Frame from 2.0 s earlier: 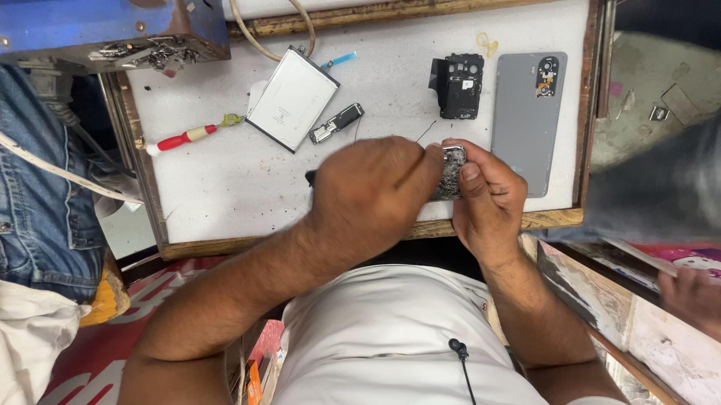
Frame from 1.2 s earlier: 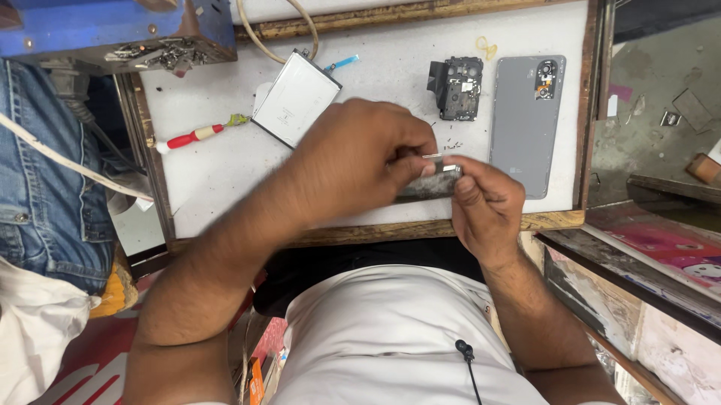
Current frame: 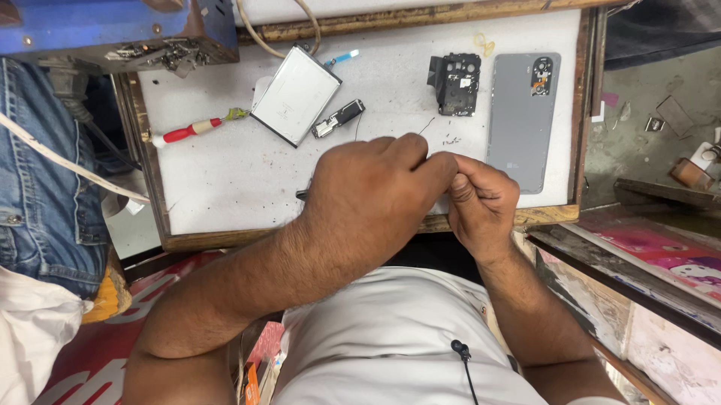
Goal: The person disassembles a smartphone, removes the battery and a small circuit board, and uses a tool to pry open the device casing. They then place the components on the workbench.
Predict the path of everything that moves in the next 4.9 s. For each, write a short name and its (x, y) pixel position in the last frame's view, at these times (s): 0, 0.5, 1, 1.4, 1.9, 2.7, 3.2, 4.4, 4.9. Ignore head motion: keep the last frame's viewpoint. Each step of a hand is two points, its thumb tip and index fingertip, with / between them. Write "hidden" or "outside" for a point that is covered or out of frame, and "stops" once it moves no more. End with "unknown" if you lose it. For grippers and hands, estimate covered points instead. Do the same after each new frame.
opened smartphone chassis: (304, 195) (450, 178) (422, 172) (431, 170) (430, 171) (423, 178) (415, 178) (429, 180) (403, 182)
left hand: (438, 177)/(440, 159) (440, 186)/(418, 169) (394, 176)/(404, 151) (401, 183)/(405, 162) (395, 186)/(407, 168) (393, 188)/(402, 168) (396, 218)/(388, 196) (399, 206)/(391, 187) (385, 215)/(382, 184)
right hand: (455, 177)/(440, 159) (456, 182)/(444, 168) (451, 172)/(433, 151) (452, 169)/(436, 149) (458, 172)/(427, 157) (441, 197)/(442, 177) (403, 198)/(425, 175) (436, 192)/(435, 179) (435, 196)/(434, 183)

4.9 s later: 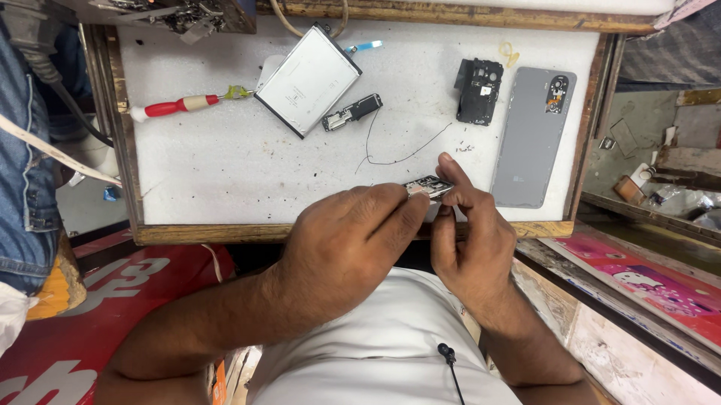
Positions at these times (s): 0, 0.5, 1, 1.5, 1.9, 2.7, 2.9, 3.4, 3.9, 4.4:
opened smartphone chassis: (421, 188) (423, 184) (438, 178) (434, 175) (434, 190) (441, 191) (440, 190) (432, 169) stops
left hand: (417, 227)/(418, 193) (421, 206)/(425, 186) (413, 197)/(430, 178) (416, 188)/(425, 177) (413, 221)/(427, 202) (428, 219)/(437, 205) (435, 223)/(441, 197) (420, 194)/(426, 183) (416, 189)/(424, 180) (430, 195)/(431, 179)
right hand: (453, 205)/(456, 192) (447, 199)/(455, 189) (433, 189)/(452, 182) (429, 183)/(456, 173) (441, 201)/(450, 193) (436, 206)/(448, 194) (432, 199)/(458, 191) (429, 179)/(457, 175) (428, 179)/(454, 181) (438, 182)/(458, 182)

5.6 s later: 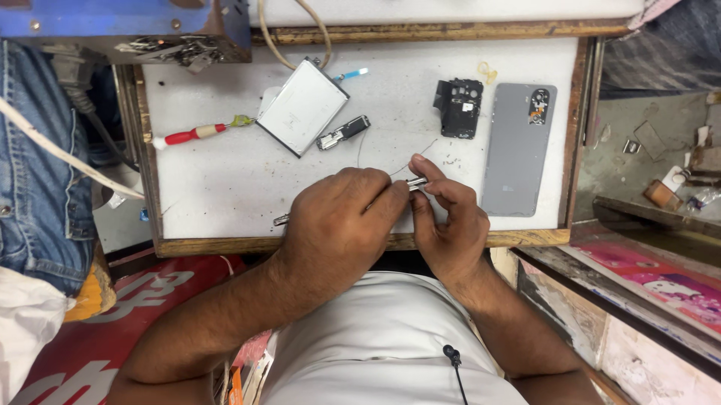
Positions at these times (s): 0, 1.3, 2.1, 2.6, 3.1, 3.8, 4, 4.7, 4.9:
opened smartphone chassis: (413, 185) (404, 198) (357, 206) (360, 203) (370, 200) (416, 180) stops
clear plastic spray bottle: hidden hidden hidden (289, 269) (320, 248) (389, 197) (386, 196) (377, 185) (372, 187)
right hand: (418, 190)/(434, 183) (421, 200)/(419, 189) (423, 199)/(419, 187) (419, 193)/(417, 180) stops

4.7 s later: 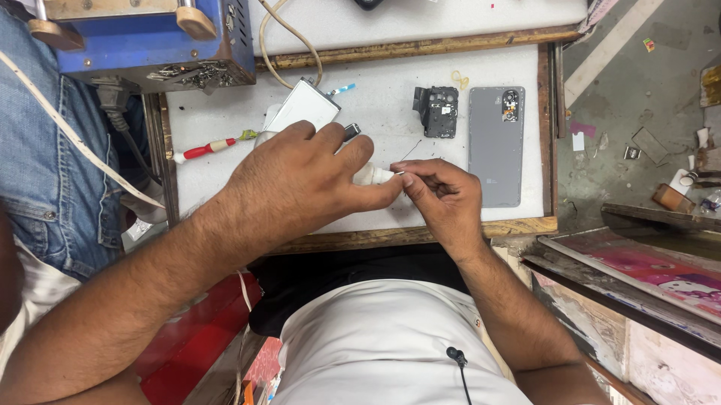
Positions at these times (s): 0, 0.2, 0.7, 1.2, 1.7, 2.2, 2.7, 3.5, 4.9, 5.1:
opened smartphone chassis: (400, 173) (397, 175) (344, 200) (343, 200) (364, 203) (363, 184) (378, 167) (402, 170) (416, 168) (418, 172)
right hand: (405, 179)/(402, 171) (405, 180)/(402, 172) (404, 184)/(401, 173) (405, 183)/(402, 171) (395, 202)/(395, 163) (398, 161)/(384, 152) (415, 161)/(411, 128) (411, 180)/(421, 146) (386, 201)/(424, 164) (383, 202)/(424, 168)

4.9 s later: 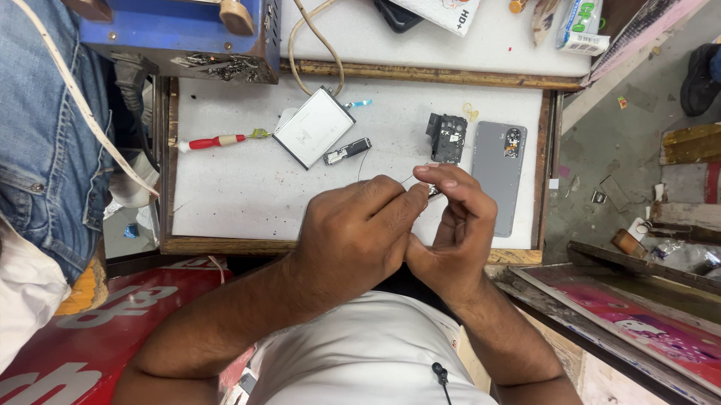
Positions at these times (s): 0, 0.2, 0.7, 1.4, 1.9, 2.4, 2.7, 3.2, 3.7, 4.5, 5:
opened smartphone chassis: (431, 190) (433, 194) (423, 195) (422, 200) (422, 209) (385, 227) (388, 226) (409, 202) (394, 214) (389, 212) (435, 213)
left hand: (407, 213)/(421, 194) (407, 220)/(424, 195) (405, 212)/(413, 192) (396, 230)/(408, 204) (391, 225)/(407, 211) (342, 190)/(358, 169) (316, 175)/(307, 152) (402, 252)/(416, 166) (378, 201)/(378, 156) (292, 182)/(285, 169) (431, 233)/(445, 212)
right hand: (396, 217)/(444, 188) (392, 218)/(443, 192) (398, 219)/(445, 189) (399, 223)/(430, 200) (413, 222)/(434, 211) (443, 221)/(445, 212) (433, 218)/(450, 215) (452, 206)/(479, 175) (452, 220)/(464, 209) (453, 227)/(464, 198) (456, 227)/(465, 193)

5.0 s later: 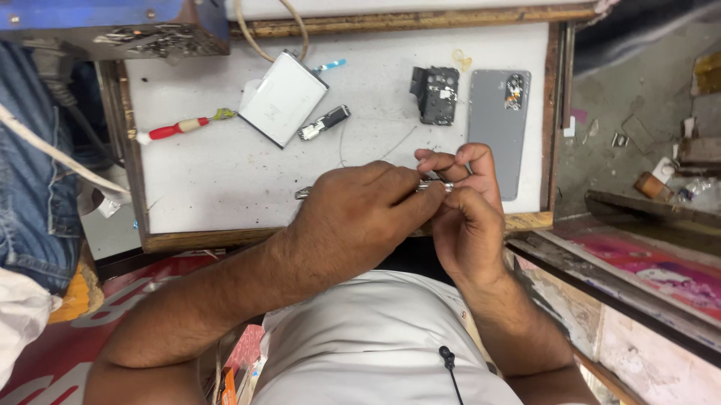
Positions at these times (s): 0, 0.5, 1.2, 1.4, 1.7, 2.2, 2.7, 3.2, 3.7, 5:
opened smartphone chassis: (426, 186) (434, 184) (308, 192) (446, 185) (431, 184) (426, 179) (383, 173) (359, 180) (374, 170) (358, 170)
left hand: (418, 211)/(431, 188) (418, 214)/(431, 191) (420, 201)/(433, 181) (408, 208)/(432, 182) (415, 210)/(416, 197) (381, 211)/(400, 193) (350, 207)/(365, 180) (341, 223)/(337, 201) (324, 204)/(335, 179) (337, 209)/(341, 192)
right hand: (450, 199)/(458, 159) (450, 201)/(458, 160) (449, 195)/(458, 152) (450, 198)/(459, 153) (450, 194)/(456, 150) (442, 211)/(444, 159) (397, 198)/(413, 179) (377, 185)/(396, 187) (338, 189)/(386, 181) (389, 180)/(408, 141)

